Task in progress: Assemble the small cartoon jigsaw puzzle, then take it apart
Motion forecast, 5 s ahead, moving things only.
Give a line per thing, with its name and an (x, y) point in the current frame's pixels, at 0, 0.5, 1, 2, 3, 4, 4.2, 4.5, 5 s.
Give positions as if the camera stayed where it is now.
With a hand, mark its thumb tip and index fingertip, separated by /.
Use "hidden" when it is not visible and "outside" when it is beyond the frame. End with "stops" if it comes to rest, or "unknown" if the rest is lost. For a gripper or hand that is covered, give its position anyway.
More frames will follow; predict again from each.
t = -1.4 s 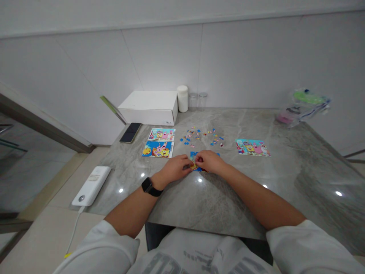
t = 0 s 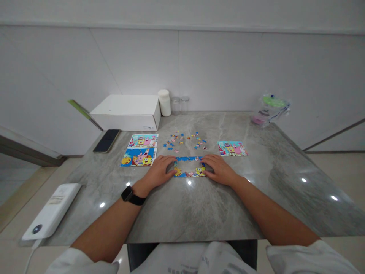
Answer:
multicolored jigsaw piece: hidden hidden hidden (190, 141) (190, 145) (192, 157) (193, 155) (192, 156) (196, 161)
left hand: (176, 171)/(179, 162) (174, 164)/(175, 160) (168, 158)/(169, 157) (167, 158)/(170, 157) (172, 150)/(174, 149) (190, 156)/(189, 161) (190, 157)/(189, 160) (190, 158)/(189, 160) (193, 164)/(193, 166)
right hand: (204, 172)/(199, 163) (205, 166)/(201, 159) (210, 153)/(206, 151) (191, 141)/(191, 141) (190, 146)/(189, 145) (191, 161)/(191, 157) (193, 157)/(193, 153) (193, 159)/(192, 154) (198, 163)/(194, 160)

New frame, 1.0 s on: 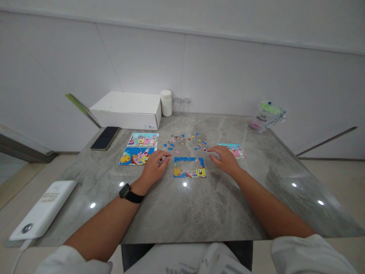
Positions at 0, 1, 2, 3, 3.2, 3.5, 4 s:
multicolored jigsaw piece: hidden (190, 142) (192, 146) (193, 158) (194, 157) (193, 157) (196, 163)
left hand: (169, 158)/(170, 157) (168, 157)/(170, 158) (174, 150)/(176, 149) (191, 156)/(190, 161) (191, 158)/(190, 161) (190, 159)/(190, 161) (193, 165)/(193, 167)
right hand: (210, 155)/(206, 153) (191, 143)/(191, 142) (192, 147)/(190, 146) (193, 162)/(192, 158) (194, 158)/(194, 154) (194, 160)/(192, 155) (198, 164)/(195, 161)

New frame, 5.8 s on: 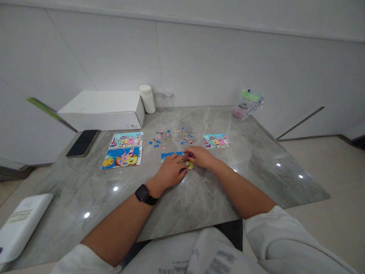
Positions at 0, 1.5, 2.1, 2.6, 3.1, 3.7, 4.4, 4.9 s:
pink and dark red jigsaw piece: hidden (191, 143) (192, 142) (192, 145) (191, 147) (187, 148) (184, 150) (182, 152)
left hand: (187, 170)/(189, 169) (168, 145)/(169, 144) (156, 152)/(157, 152) (159, 154)/(161, 154) (160, 154)/(162, 154) (164, 156)/(166, 156) (179, 152)/(179, 150) (178, 153)/(179, 153)
right hand: (189, 159)/(183, 155) (196, 142)/(195, 139) (195, 144)/(193, 141) (194, 145)/(191, 145) (193, 149)/(191, 148) (189, 148)/(187, 149) (185, 149)/(185, 147) (184, 153)/(183, 147)

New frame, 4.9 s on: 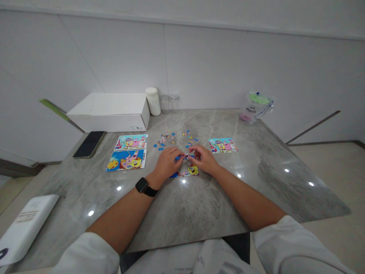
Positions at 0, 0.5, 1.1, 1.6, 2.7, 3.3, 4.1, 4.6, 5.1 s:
left hand: (183, 157)/(184, 157) (184, 159)/(184, 158) (184, 164)/(186, 161) (185, 164)/(187, 162) (185, 163)/(187, 160) (185, 161)/(187, 159) (147, 145)/(152, 142) (155, 153)/(159, 152) (160, 157)/(162, 152)
right hand: (189, 158)/(188, 151) (190, 161)/(187, 157) (190, 162)/(189, 162) (191, 162)/(188, 162) (196, 156)/(192, 157) (196, 155)/(192, 155) (198, 152)/(194, 153) stops

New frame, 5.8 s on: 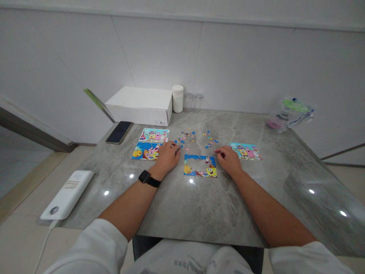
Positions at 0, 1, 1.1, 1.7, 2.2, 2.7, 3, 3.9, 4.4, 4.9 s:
blue jigsaw piece: hidden hidden hidden hidden hidden hidden hidden (216, 140) (218, 147) (220, 150)
left hand: (179, 151)/(181, 148) (170, 146)/(174, 136) (170, 146)/(174, 136) (171, 147)/(174, 137) (172, 147)/(176, 139) (172, 147)/(177, 139) (173, 147)/(178, 139) (172, 147)/(178, 140) (174, 148)/(180, 140) (179, 150)/(184, 143)
right hand: (219, 154)/(214, 154) (183, 138)/(179, 139) (185, 137)/(182, 138) (193, 143)/(188, 144) (217, 133)/(214, 133) (217, 137)/(210, 134) (217, 136)/(210, 131) (217, 141)/(217, 140) (221, 149)/(219, 147) (220, 151)/(219, 149)

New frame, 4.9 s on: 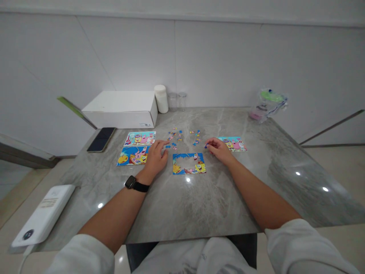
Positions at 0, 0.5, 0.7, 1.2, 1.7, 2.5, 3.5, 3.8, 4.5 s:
blue jigsaw piece: (206, 146) (203, 150) (201, 156) stops
left hand: (166, 150)/(170, 143) (180, 162)/(185, 155) (191, 177)/(195, 169) (192, 185)/(196, 176) (191, 185)/(196, 176) (192, 184)/(196, 176) (178, 166)/(179, 154) (176, 171)/(178, 155) (178, 172)/(180, 157)
right hand: (206, 146)/(206, 145) (203, 150)/(203, 149) (201, 155)/(200, 155) (201, 158)/(199, 158) (200, 158)/(199, 157) (202, 155)/(200, 156) (204, 160)/(200, 155) (204, 169)/(199, 158) (205, 170)/(199, 161)

